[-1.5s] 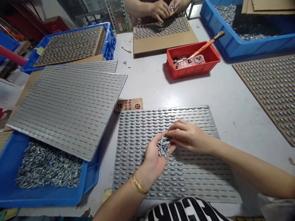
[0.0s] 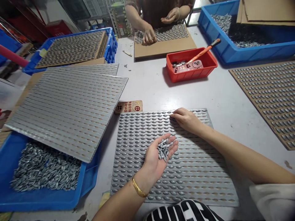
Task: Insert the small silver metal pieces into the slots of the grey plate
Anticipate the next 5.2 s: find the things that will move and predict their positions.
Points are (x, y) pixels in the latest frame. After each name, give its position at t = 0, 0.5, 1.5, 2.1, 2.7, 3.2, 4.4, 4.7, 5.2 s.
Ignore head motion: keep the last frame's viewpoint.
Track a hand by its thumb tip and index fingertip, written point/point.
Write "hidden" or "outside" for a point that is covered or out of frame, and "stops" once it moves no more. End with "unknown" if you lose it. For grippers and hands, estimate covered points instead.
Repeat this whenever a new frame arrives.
handful of small silver metal pieces: (164, 149) (167, 151) (157, 146) (167, 153) (165, 153) (167, 153) (173, 147) (173, 149) (171, 150)
left hand: (165, 137)/(169, 135) (168, 138)/(171, 136) (161, 134)/(165, 135) (169, 141)/(171, 143) (167, 140)/(171, 141) (169, 141)/(170, 141) (182, 137)/(177, 138) (176, 136)/(178, 137) (176, 139)/(176, 140)
right hand: (176, 117)/(170, 118) (176, 143)/(168, 141) (185, 123)/(183, 123) (177, 115)/(175, 116) (177, 115)/(175, 116) (178, 115)/(176, 118) (184, 139)/(180, 137) (186, 129)/(180, 128) (179, 118)/(175, 120)

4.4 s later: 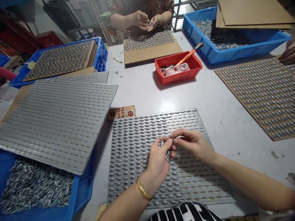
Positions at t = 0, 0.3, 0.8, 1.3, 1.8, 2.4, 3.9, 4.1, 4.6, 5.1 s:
left hand: (173, 139)/(170, 140) (168, 139)/(171, 139) (168, 142)/(168, 142) (167, 143)/(169, 143) (166, 142)/(168, 142) (168, 144)/(171, 140) (168, 140)/(171, 139) (170, 142)/(169, 139) (175, 142)/(171, 143) (170, 143)/(170, 138)
right hand: (175, 142)/(171, 139) (177, 131)/(172, 130) (171, 121)/(168, 122) (169, 117)/(167, 118) (167, 117)/(166, 119) (173, 142)/(165, 142) (174, 125)/(170, 126) (174, 135)/(168, 133) (176, 143)/(175, 144) (176, 128)/(170, 129)

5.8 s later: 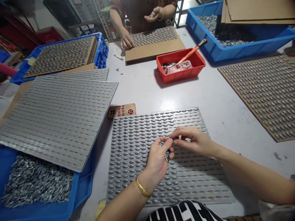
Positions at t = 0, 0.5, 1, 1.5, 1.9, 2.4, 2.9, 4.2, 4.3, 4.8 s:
handful of small silver metal pieces: (166, 152) (169, 152) (167, 152) (169, 152) (168, 154) (168, 156) (169, 155) (170, 160) (171, 160) (172, 163)
left hand: (173, 139)/(170, 142) (171, 142)/(170, 139) (172, 139)/(171, 143) (174, 138)/(174, 144) (169, 143)/(171, 140) (173, 142)/(174, 141) (176, 143)/(175, 143) (170, 143)/(174, 144) (172, 144)/(176, 143) (173, 147)/(176, 149)
right hand: (176, 141)/(171, 140) (178, 129)/(173, 131) (177, 134)/(173, 134) (179, 143)/(174, 143) (180, 134)/(173, 133) (179, 135)/(172, 135) (180, 146)/(173, 143) (175, 153)/(168, 149) (176, 154)/(170, 151) (179, 139)/(177, 140)

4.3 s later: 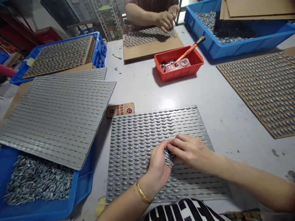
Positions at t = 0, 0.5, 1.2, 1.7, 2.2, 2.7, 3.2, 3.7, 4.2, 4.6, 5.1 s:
handful of small silver metal pieces: (168, 157) (169, 160) (166, 160) (166, 159) (168, 162) (166, 160) (169, 163) (165, 168) (166, 168) (167, 172) (165, 175)
left hand: (170, 142)/(173, 141) (171, 145)/(174, 147) (173, 149)/(171, 148) (176, 151)/(174, 151) (172, 150)/(172, 148) (175, 150)/(172, 152) (173, 153)/(175, 148) (169, 154)/(168, 151) (172, 154)/(171, 159) (170, 157)/(173, 155) (172, 160)/(172, 161)
right hand: (174, 151)/(168, 149) (177, 137)/(175, 138) (178, 145)/(173, 144) (178, 151)/(177, 153) (179, 144)/(174, 145) (179, 151)/(175, 153) (182, 153)/(177, 151) (180, 147)/(173, 147) (178, 159)/(174, 159) (181, 156)/(177, 157) (182, 152)/(175, 152)

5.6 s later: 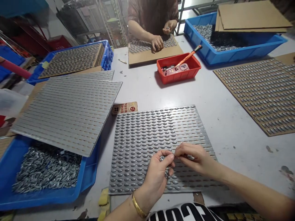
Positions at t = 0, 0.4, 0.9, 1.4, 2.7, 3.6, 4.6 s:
handful of small silver metal pieces: (165, 166) (156, 165) (165, 176) (171, 180) (171, 182) (170, 181) (171, 186)
left hand: (173, 153)/(171, 156) (156, 154)/(159, 152) (170, 160)/(169, 161) (177, 163)/(177, 168) (176, 169)/(176, 161) (169, 167)/(173, 165) (179, 172)/(176, 172)
right hand: (181, 156)/(177, 159) (181, 148)/(176, 149) (181, 150)/(176, 151) (181, 167)/(178, 167) (179, 171)/(172, 165) (183, 160)/(176, 157) (183, 173)/(178, 171)

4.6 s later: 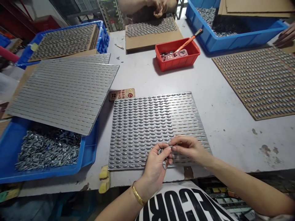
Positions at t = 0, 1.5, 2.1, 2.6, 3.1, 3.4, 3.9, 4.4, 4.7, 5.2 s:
handful of small silver metal pieces: (163, 158) (161, 162) (160, 160) (160, 163) (165, 166) (166, 165) (168, 168) (168, 168) (150, 161) (157, 173)
left hand: (171, 147)/(168, 148) (166, 149)/(167, 146) (162, 145)/(164, 147) (162, 152)/(163, 148) (169, 154)/(171, 151) (168, 154)/(171, 149) (169, 156)/(173, 152) (167, 156)/(172, 153) (152, 150)/(157, 149) (159, 158)/(163, 162)
right hand: (174, 148)/(170, 147) (179, 143)/(173, 142) (181, 147)/(178, 149) (179, 146)/(172, 146) (173, 157)/(166, 153) (176, 156)/(167, 152) (180, 160)/(171, 157) (181, 161)/(174, 158) (185, 153)/(178, 152) (179, 151)/(174, 150)

